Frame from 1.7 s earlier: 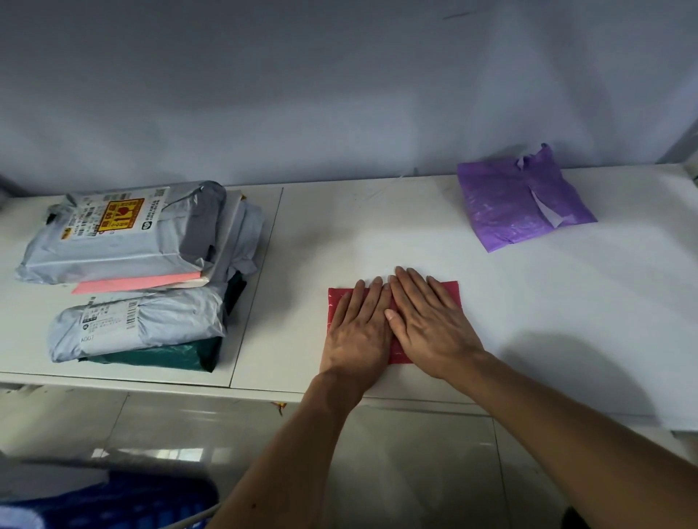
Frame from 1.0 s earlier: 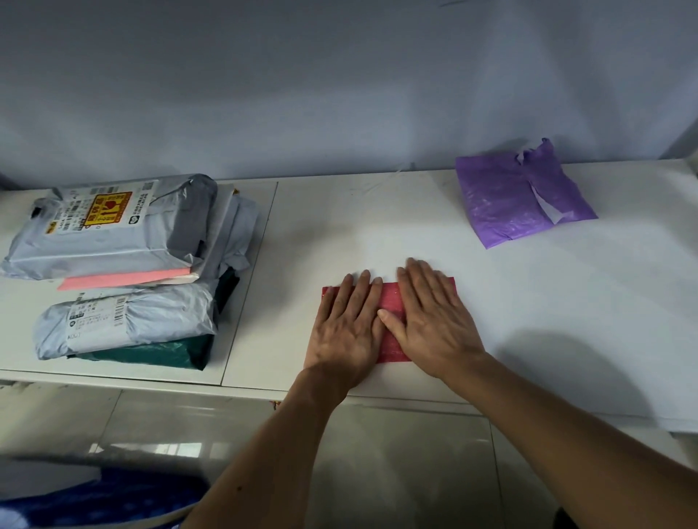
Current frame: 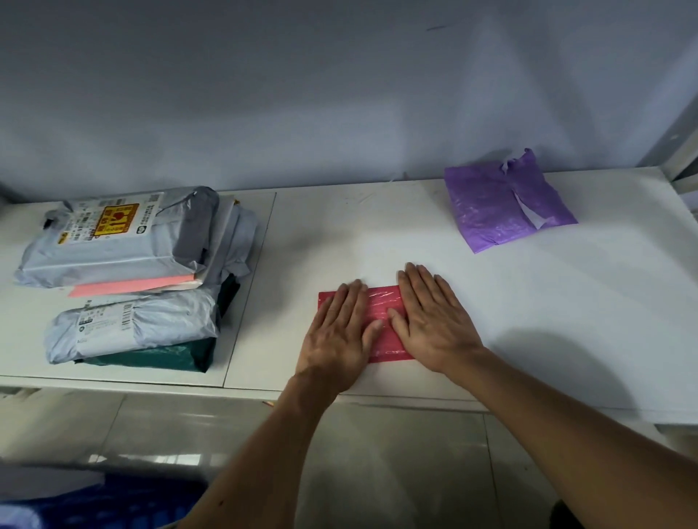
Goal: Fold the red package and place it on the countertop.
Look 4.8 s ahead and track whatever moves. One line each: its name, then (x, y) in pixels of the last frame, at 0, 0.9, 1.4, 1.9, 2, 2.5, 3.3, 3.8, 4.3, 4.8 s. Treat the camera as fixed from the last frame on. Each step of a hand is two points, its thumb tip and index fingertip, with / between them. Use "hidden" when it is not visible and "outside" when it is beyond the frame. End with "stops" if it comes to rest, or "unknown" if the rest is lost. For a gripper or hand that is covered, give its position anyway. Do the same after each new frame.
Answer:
red mailer package: (385, 324) (393, 317) (380, 322) (399, 317) (393, 325) (383, 338) (367, 330) (365, 343) (368, 335) (367, 344)
left hand: (376, 322)/(360, 290) (353, 335)/(336, 289) (349, 337)/(318, 293) (324, 323)/(309, 297) (319, 338)/(310, 309) (329, 329)/(333, 331) (320, 295)/(317, 305) (382, 329)/(364, 292) (355, 331)/(342, 296) (301, 359)/(297, 362)
right hand: (392, 309)/(405, 277) (317, 325)/(320, 284) (389, 319)/(405, 280) (450, 295)/(461, 278) (456, 310)/(461, 299) (419, 332)/(414, 327) (427, 308)/(421, 329) (378, 312)/(381, 292) (366, 331)/(374, 288) (417, 332)/(416, 333)

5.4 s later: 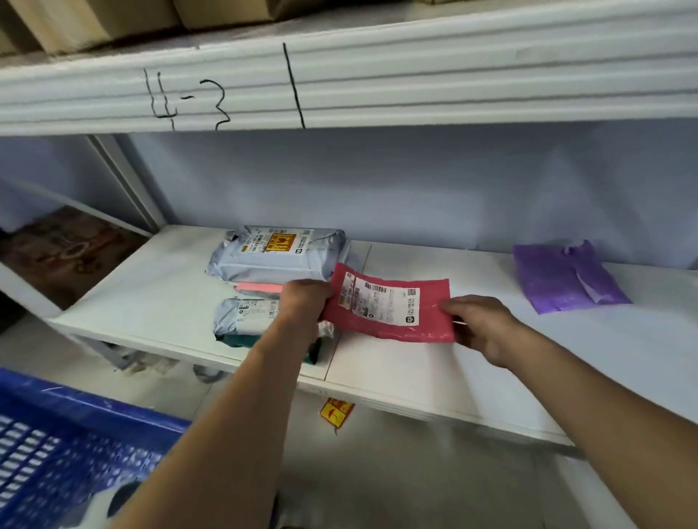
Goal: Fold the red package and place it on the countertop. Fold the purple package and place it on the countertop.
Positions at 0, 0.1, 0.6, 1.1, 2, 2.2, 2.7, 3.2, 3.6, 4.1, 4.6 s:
red mailer package: (388, 305) (365, 286) (286, 243) (283, 252) (264, 250) stops
purple mailer package: (567, 277) (567, 277) (567, 277) (567, 277) (567, 277) (559, 279) (538, 294) (487, 347) (482, 355) (462, 364) (448, 373)
left hand: (336, 292)/(334, 287) (306, 276)/(305, 269) (234, 239)/(231, 237) (221, 249)/(222, 251) (489, 292)/(490, 301) (511, 302)/(503, 306) (498, 311)/(492, 314) (461, 336)/(463, 326) (481, 336)/(484, 317) (460, 357)/(455, 368) (456, 346)/(447, 341)
right hand: (439, 308)/(439, 307) (417, 294)/(418, 293) (334, 242)/(335, 243) (323, 238)/(330, 249) (530, 309)/(532, 299) (547, 321)/(549, 299) (509, 343)/(515, 322) (469, 371)/(473, 376) (483, 339)/(484, 339) (472, 350)/(464, 328) (453, 362)/(456, 349)

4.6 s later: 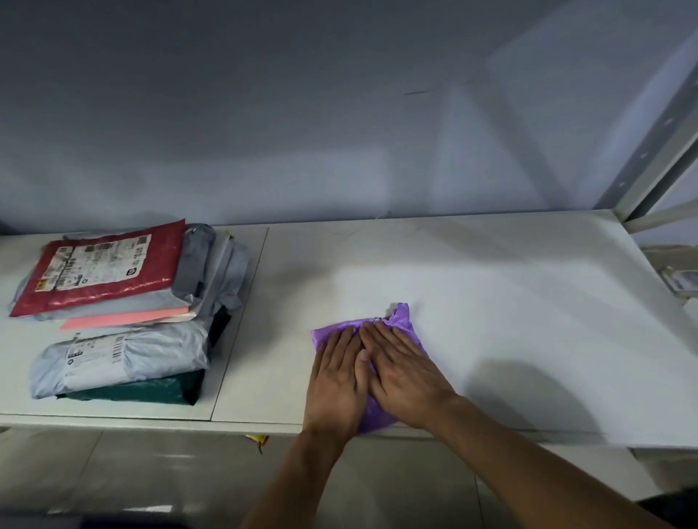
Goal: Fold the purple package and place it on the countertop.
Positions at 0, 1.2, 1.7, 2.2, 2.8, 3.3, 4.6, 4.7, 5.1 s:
purple mailer package: (369, 368) (373, 367) (371, 365) (370, 368) (368, 366) (378, 365) (364, 360) (360, 354) (360, 355)
left hand: (362, 349)/(359, 336) (359, 343)/(354, 332) (363, 357)/(358, 332) (369, 364)/(358, 340) (367, 405)/(344, 345) (320, 342)/(306, 324) (329, 326)/(336, 315) (351, 326)/(353, 306) (353, 339)/(347, 313)
right hand: (365, 364)/(371, 342) (378, 350)/(373, 309) (355, 357)/(361, 321) (362, 363)/(369, 332) (368, 408)/(359, 327) (385, 323)/(397, 303) (384, 320)/(384, 303) (366, 325)/(364, 302) (366, 341)/(371, 319)

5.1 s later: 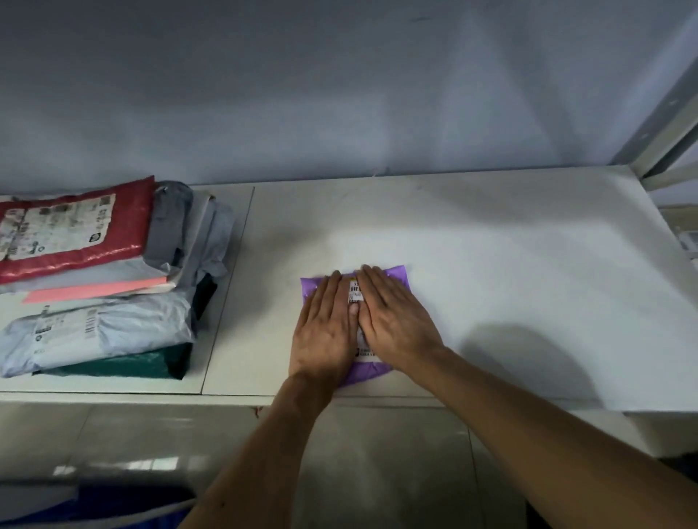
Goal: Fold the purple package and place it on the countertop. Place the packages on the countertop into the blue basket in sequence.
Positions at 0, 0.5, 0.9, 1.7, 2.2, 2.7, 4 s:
purple mailer package: (358, 325) (357, 325) (357, 325) (356, 324) (362, 318) (359, 290) (359, 290)
blue plastic basket: (87, 510) (87, 510) (87, 510) (87, 510) (87, 510) (87, 510) outside
left hand: (350, 308)/(342, 280) (354, 305)/(337, 279) (355, 337)/(320, 291) (346, 354)/(307, 292) (293, 320)/(268, 287) (124, 413)/(81, 369) outside
right hand: (364, 310)/(368, 286) (364, 303)/(369, 282) (355, 332)/(369, 270) (363, 343)/(372, 275) (330, 319)/(339, 272) (173, 387)/(196, 328) outside

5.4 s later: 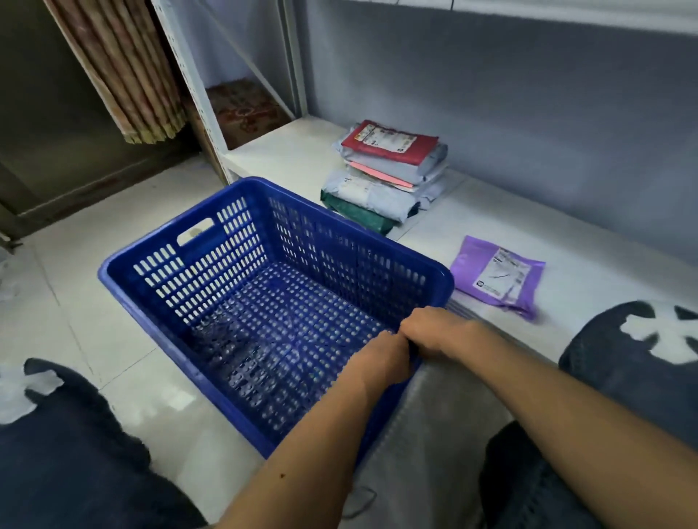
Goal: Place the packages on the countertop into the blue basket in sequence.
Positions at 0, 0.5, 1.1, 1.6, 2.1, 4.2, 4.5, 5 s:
purple mailer package: (495, 275) (495, 275) (495, 275) (494, 293) (487, 253) (376, 347) stops
blue plastic basket: (278, 325) (282, 325) (286, 310) stops
left hand: (409, 363)/(405, 347) (420, 373)/(406, 371) (436, 258)/(434, 267) (468, 254)/(460, 256) (481, 225)/(478, 227) (359, 297)/(361, 302) (348, 242)/(351, 243) (358, 174)/(356, 178)
right hand: (417, 346)/(411, 342) (424, 364)/(422, 353) (452, 271)/(451, 264) (501, 273)/(532, 269) (513, 248)/(512, 251) (377, 300)/(378, 305) (362, 241)/(364, 246) (407, 190)/(407, 194)

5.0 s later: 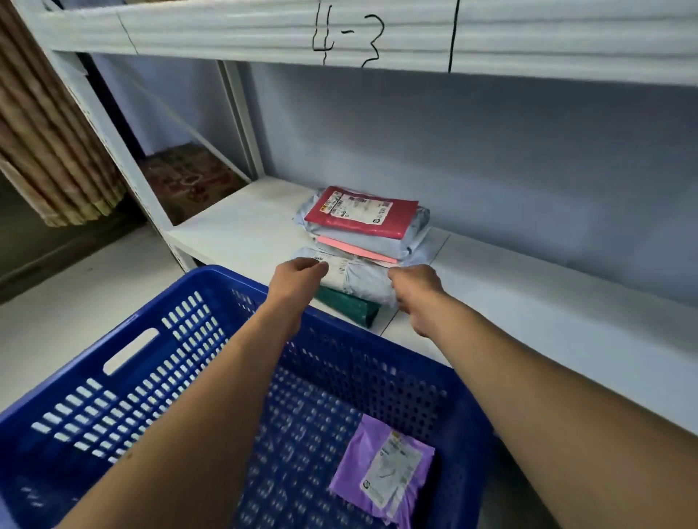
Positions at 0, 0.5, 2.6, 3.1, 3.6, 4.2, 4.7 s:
red mailer package: (362, 212) (363, 211) (367, 440) (376, 444) (386, 448) (386, 452) (374, 461)
left hand: (326, 264)/(325, 266) (318, 208)/(309, 213) (326, 431)/(332, 422) (307, 420)/(308, 412) (343, 436)/(348, 426) (347, 438)/(347, 427) (329, 373)/(328, 369)
right hand: (390, 276)/(390, 277) (402, 218)/(412, 230) unknown

